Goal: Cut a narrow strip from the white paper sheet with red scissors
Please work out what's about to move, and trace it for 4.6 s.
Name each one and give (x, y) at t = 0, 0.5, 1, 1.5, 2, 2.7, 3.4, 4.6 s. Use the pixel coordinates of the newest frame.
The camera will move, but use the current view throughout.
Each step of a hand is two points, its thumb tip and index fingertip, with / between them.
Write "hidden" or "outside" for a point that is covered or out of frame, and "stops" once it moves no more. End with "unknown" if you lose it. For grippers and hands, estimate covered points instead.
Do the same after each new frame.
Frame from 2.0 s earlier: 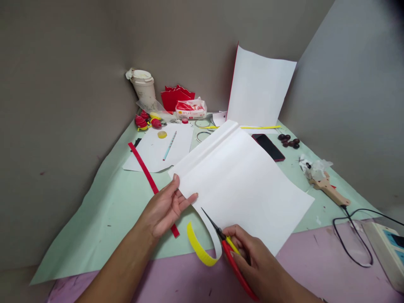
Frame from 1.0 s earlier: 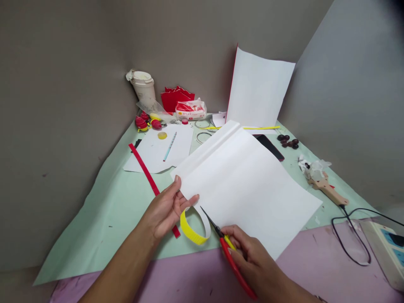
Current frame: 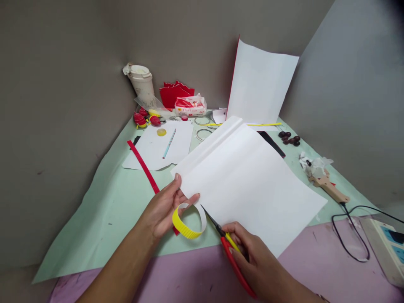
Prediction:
large white paper sheet with yellow underside: (244, 183) (247, 185) (247, 186) (248, 188) (248, 189) (251, 191) (246, 187) (251, 189)
left hand: (182, 177)/(182, 187) (183, 178)/(185, 183) (184, 179)/(188, 181) (185, 178)/(188, 182) (185, 178)/(192, 180) (184, 180)/(183, 189) (187, 181)/(190, 180) (184, 178)/(188, 182)

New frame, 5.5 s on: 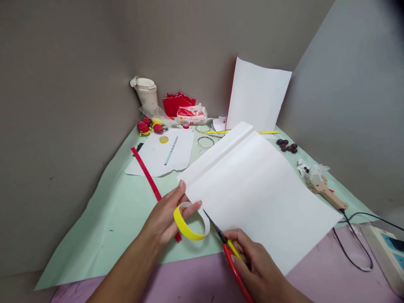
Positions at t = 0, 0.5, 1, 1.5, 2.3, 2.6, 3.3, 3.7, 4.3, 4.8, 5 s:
large white paper sheet with yellow underside: (253, 194) (253, 194) (252, 195) (253, 194) (256, 195) (256, 195) (258, 195) (261, 196) stops

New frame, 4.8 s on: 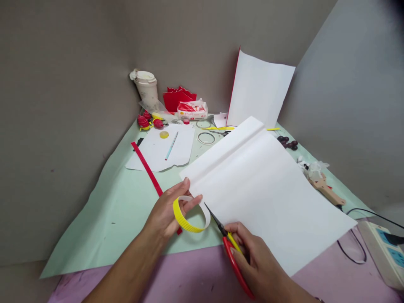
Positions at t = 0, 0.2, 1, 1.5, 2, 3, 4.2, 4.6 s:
left hand: (190, 182)/(190, 185) (191, 183)/(189, 188) (192, 184)/(190, 188) (192, 182)/(192, 188) (193, 182)/(193, 186) (196, 184)/(194, 191) stops

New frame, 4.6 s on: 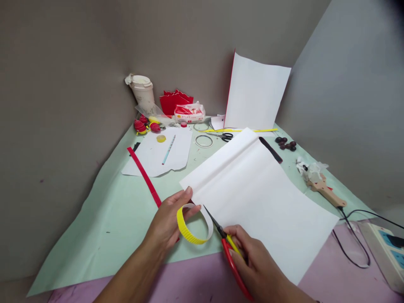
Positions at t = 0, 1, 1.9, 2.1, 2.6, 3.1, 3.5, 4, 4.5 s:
left hand: (195, 190)/(194, 196) (197, 192)/(193, 199) (198, 192)/(196, 200) (198, 192)/(196, 200) (198, 191)/(197, 201) (199, 192)/(198, 200) stops

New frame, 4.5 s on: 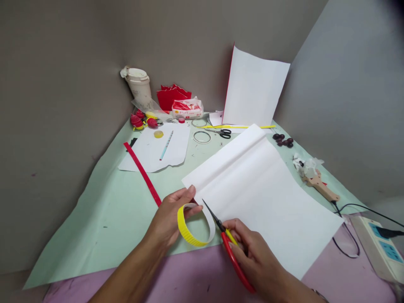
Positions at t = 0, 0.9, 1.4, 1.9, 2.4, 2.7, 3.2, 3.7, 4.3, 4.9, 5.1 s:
large white paper sheet with yellow underside: (259, 195) (260, 201) (257, 203) (255, 199) (254, 199) (254, 199) (255, 198) (255, 197) (254, 195) stops
right hand: (225, 241)/(219, 239) (225, 235)/(221, 238) (224, 228)/(220, 235) (221, 227)/(219, 234) (222, 228)/(219, 234) (221, 229)/(219, 234) (220, 228)/(217, 232) (218, 228)/(216, 232) (217, 229)/(216, 237) (221, 229)/(219, 232) (221, 228)/(218, 232)

